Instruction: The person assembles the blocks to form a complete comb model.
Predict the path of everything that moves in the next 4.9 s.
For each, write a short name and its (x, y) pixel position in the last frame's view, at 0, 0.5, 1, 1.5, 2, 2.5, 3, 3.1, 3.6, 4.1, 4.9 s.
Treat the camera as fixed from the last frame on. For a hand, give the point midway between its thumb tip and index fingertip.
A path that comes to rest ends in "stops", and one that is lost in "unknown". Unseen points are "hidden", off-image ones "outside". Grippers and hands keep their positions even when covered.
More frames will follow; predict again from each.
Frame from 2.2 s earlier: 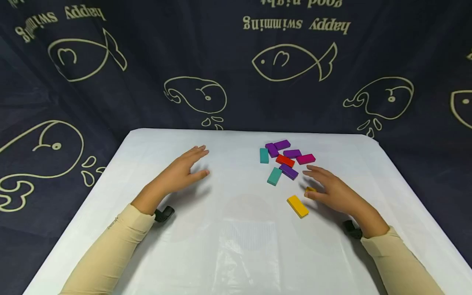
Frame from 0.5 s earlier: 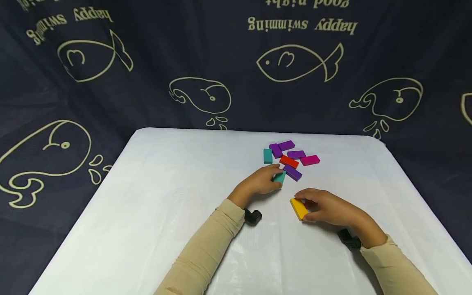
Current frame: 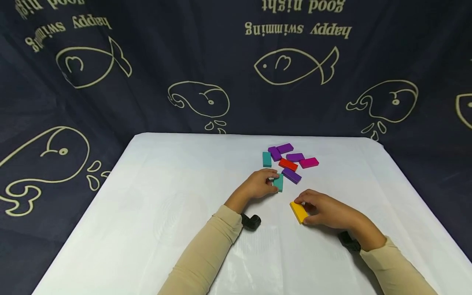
teal block: (278, 183) (278, 183) (278, 182) (263, 173) (243, 160) (235, 154) stops
long yellow block: (299, 212) (299, 212) (298, 212) (298, 212) (298, 212) (299, 212) (299, 211) (298, 212) (299, 213) (295, 205) (260, 174)
left hand: (280, 183) (279, 184) (279, 183) (262, 172) (243, 161) (235, 154) (233, 157) stops
right hand: (300, 215) (299, 214) (298, 214) (299, 215) (299, 215) (300, 214) (300, 215) (299, 215) (300, 215) (297, 207) (260, 175)

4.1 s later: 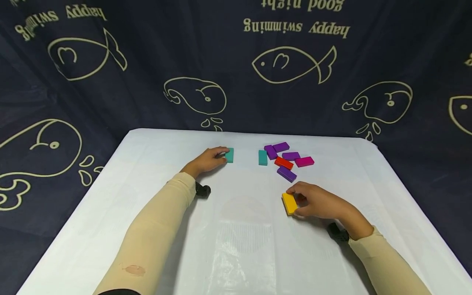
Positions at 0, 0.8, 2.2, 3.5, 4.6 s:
long yellow block: (290, 203) (256, 172) (230, 167) stops
right hand: (292, 205) (256, 173) (230, 167) (229, 166) (238, 159)

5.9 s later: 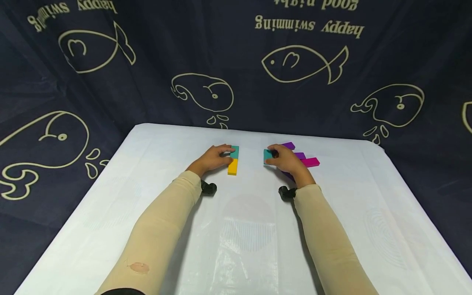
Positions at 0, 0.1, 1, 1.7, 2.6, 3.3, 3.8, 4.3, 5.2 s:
teal block: (268, 157) (268, 157) (265, 161) (264, 162) (248, 166) (234, 174) (231, 182) stops
right hand: (268, 155) (268, 155) (266, 160) (265, 161) (248, 166) (234, 175) (231, 182) stops

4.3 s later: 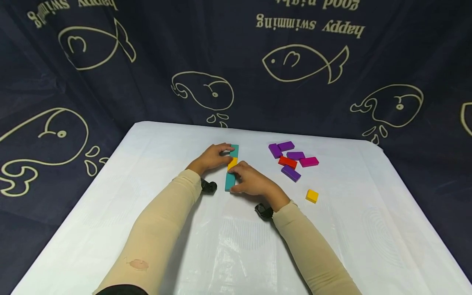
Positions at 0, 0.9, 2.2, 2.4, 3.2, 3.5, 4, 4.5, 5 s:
right hand: (230, 182) (231, 182) (231, 183) (231, 182) (241, 176) (265, 169) (291, 172) (290, 174) (284, 175)

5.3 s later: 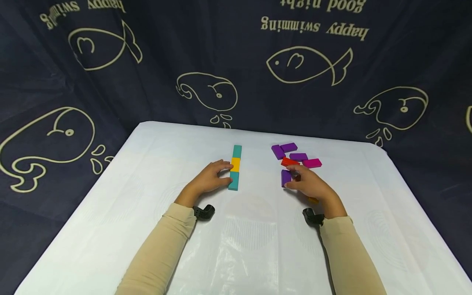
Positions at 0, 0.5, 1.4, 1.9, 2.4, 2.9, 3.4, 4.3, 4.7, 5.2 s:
purple block: (286, 178) (285, 180) (271, 175) (254, 180) (240, 188) (236, 194) (234, 198) stops
right hand: (287, 177) (287, 181) (271, 177) (254, 182) (239, 190) (235, 195) (234, 200) stops

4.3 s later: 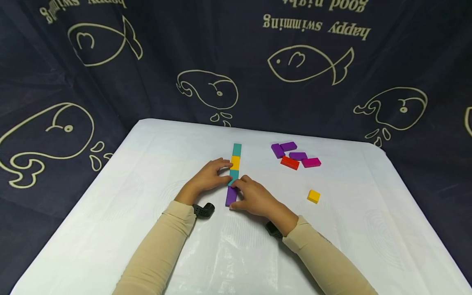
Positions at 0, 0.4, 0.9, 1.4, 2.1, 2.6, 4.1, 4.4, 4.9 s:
red block: (290, 163) (290, 163) (290, 163) (290, 163) (290, 163) (289, 163) (285, 168) stops
right hand: (231, 199) (230, 199) (232, 196) (260, 176) (291, 161) (290, 164) (287, 168) stops

